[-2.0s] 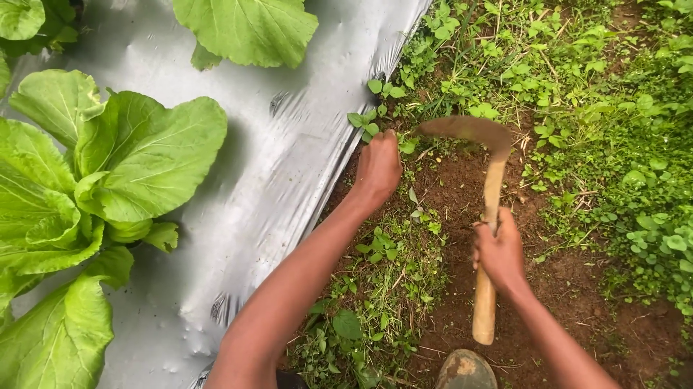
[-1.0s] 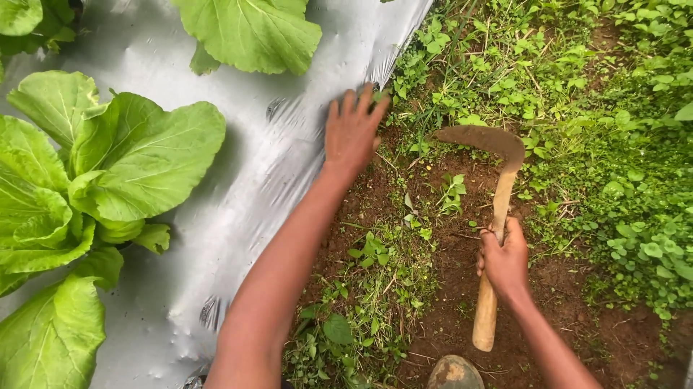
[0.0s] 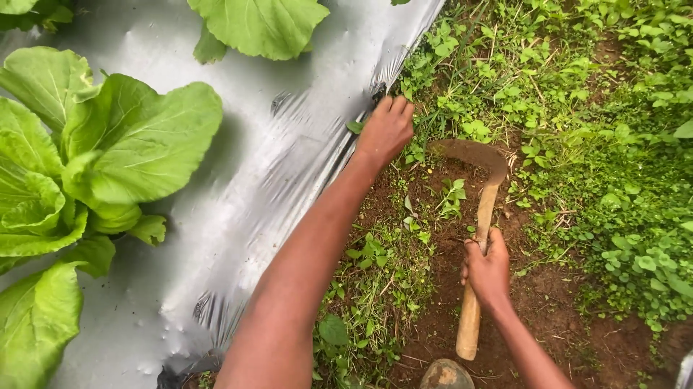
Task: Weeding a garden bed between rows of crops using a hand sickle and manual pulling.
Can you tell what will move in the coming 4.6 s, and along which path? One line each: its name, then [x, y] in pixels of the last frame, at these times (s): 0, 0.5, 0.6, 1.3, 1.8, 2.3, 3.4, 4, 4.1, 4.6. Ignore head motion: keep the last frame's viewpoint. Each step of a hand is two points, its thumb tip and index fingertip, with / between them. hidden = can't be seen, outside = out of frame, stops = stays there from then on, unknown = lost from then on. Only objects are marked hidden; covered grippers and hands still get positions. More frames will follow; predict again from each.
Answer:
hand sickle with wooden handle: [485, 212] [484, 214] [484, 214] [483, 217] [482, 217] [486, 220] [468, 182] [463, 193] [478, 177] [483, 193]
left hand: [396, 126]/[395, 122] [365, 138]/[367, 128] [363, 137]/[361, 120] [366, 145]/[374, 131] [375, 153]/[376, 120] [374, 117]/[385, 106] [386, 150]/[396, 147] [381, 141]/[386, 141] [389, 148]/[393, 149] [399, 182]/[405, 167]
right hand: [469, 245]/[470, 234] [470, 246]/[469, 236] [469, 246]/[468, 238] [470, 250]/[469, 241] [469, 250]/[469, 241] [472, 253]/[472, 248] [461, 203]/[456, 204] [455, 215]/[451, 214] [464, 202]/[461, 199] [468, 214]/[465, 212]

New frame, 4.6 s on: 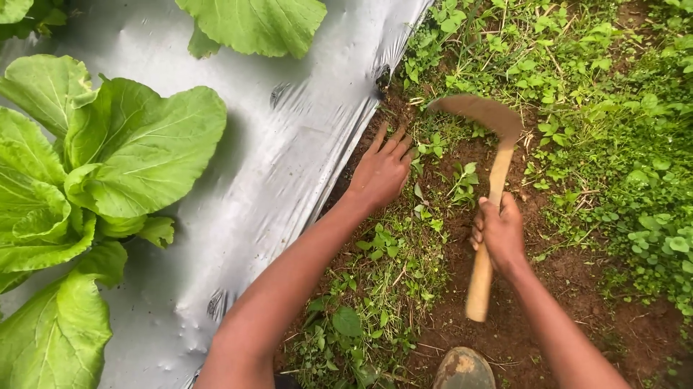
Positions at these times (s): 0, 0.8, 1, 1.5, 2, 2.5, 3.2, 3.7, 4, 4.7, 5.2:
hand sickle with wooden handle: [498, 178] [488, 211] [516, 201] [512, 216] [511, 226] [523, 217] [506, 212] [497, 211] [513, 238] [523, 201] [527, 206]
left hand: [408, 171]/[414, 155] [407, 147]/[414, 139] [414, 146]/[414, 146] [433, 176]/[444, 160] [436, 169]/[432, 173] [429, 166]/[431, 168] [428, 174]/[432, 175] [417, 169]/[428, 154] [427, 191]/[441, 183] [408, 167]/[412, 158] [404, 158]/[409, 154]
right hand: [482, 202]/[479, 199] [476, 238]/[475, 235] [497, 225]/[496, 220] [496, 243]/[499, 238] [498, 252]/[498, 245] [508, 244]/[507, 237] [497, 241]/[496, 234] [488, 235]/[486, 232] [505, 266]/[504, 261] [509, 224]/[510, 221] [509, 229]/[510, 224]

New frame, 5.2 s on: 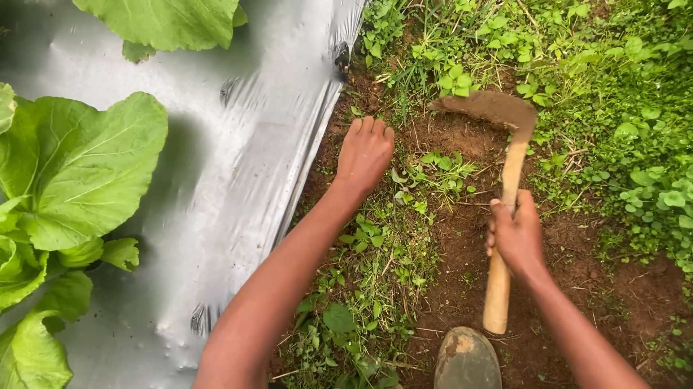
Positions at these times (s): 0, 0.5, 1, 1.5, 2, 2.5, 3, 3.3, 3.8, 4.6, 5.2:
hand sickle with wooden handle: [511, 177] [536, 192] [538, 185] [536, 186] [536, 187] [536, 187] [536, 193] [555, 197] [500, 221] [531, 205] [527, 207]
left hand: [377, 142]/[382, 138] [415, 178]/[414, 157] [386, 146]/[390, 145] [478, 207]/[489, 181] [438, 208]/[428, 190] [430, 197]/[427, 187] [489, 180]/[479, 160] [480, 168]/[479, 163] [463, 186]/[475, 166] [452, 193]/[458, 194] [399, 151]/[399, 135]
right hand: [494, 204]/[496, 197] [519, 220]/[519, 221] [521, 213]/[522, 214] [521, 213]/[522, 216] [522, 214]/[522, 216] [522, 215]/[522, 215] [521, 218]/[517, 218] [526, 226]/[523, 219] [488, 247]/[482, 243] [509, 233]/[507, 231] [503, 234]/[505, 233]

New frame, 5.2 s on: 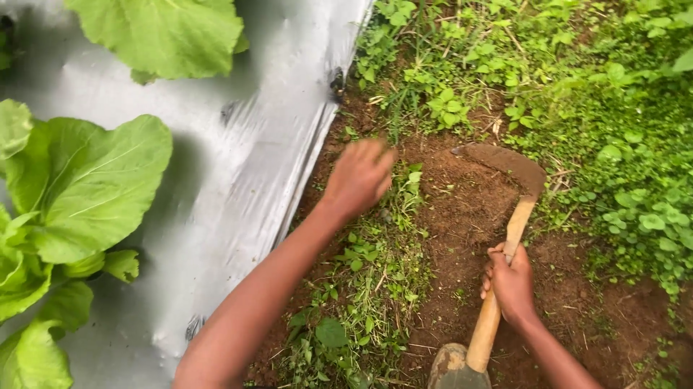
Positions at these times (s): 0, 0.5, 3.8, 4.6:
hand sickle with wooden handle: [516, 227] [512, 229] hidden [472, 196]
left hand: [392, 170]/[393, 155] [355, 138]/[350, 132] [182, 252]/[161, 197] [109, 303]/[95, 286]
right hand: [494, 252]/[496, 251] [491, 253]/[491, 253] [359, 217]/[352, 193] [326, 249]/[334, 203]

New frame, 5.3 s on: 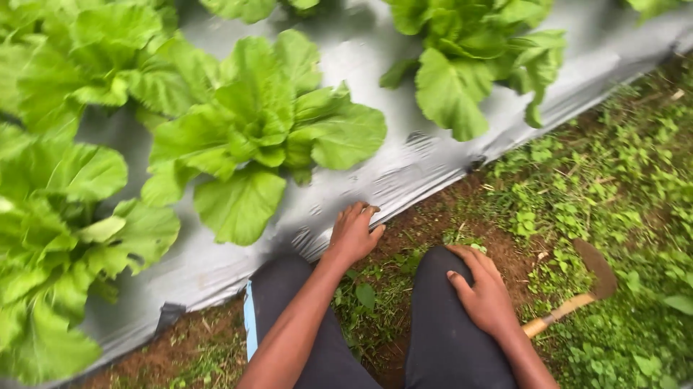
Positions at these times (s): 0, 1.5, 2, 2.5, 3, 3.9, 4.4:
hand sickle with wooden handle: [570, 307] [584, 294] [583, 293] [585, 294] [581, 297] [573, 295] [582, 293]
left hand: [383, 226]/[375, 212] [502, 104]/[504, 104] [469, 124]/[473, 126] [479, 114]/[484, 119] [508, 135]/[512, 146] [443, 234]/[451, 225] [432, 302]/[439, 293]
right hand: [452, 271]/[447, 246] [546, 309]/[550, 321] [546, 309]/[550, 319] [545, 309]/[551, 320] [543, 310]/[550, 323] [537, 308]/[549, 318] [542, 311]/[555, 316]

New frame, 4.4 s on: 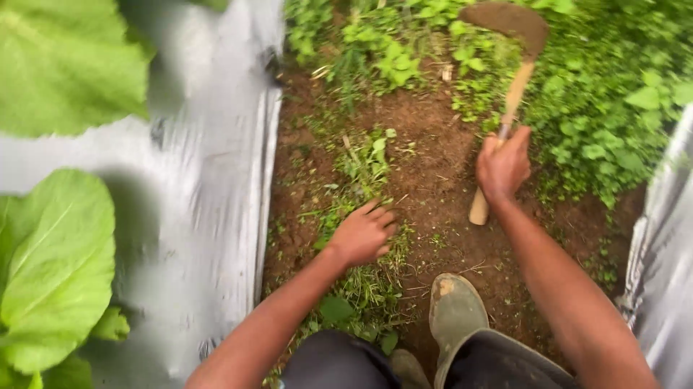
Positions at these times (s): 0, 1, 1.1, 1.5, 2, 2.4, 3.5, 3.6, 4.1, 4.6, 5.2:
hand sickle with wooden handle: [514, 95] outside outside outside outside outside outside outside outside [691, 255] [680, 224]
pile of pulled weeds: [360, 259] [370, 284] [368, 290] [367, 296] [410, 368] outside stops
left hand: [392, 248]/[390, 231] [387, 249]/[390, 224] [390, 254]/[393, 227] [443, 292]/[435, 253] [418, 319]/[416, 295] [463, 336]/[453, 322] [381, 332]/[379, 305] [377, 331]/[374, 305] [371, 339]/[366, 320] [380, 339]/[373, 323] [558, 364]/[561, 322]
right hand: [493, 140]/[509, 133] [672, 336]/[680, 321] outside outside outside [672, 276]/outside outside outside outside unknown

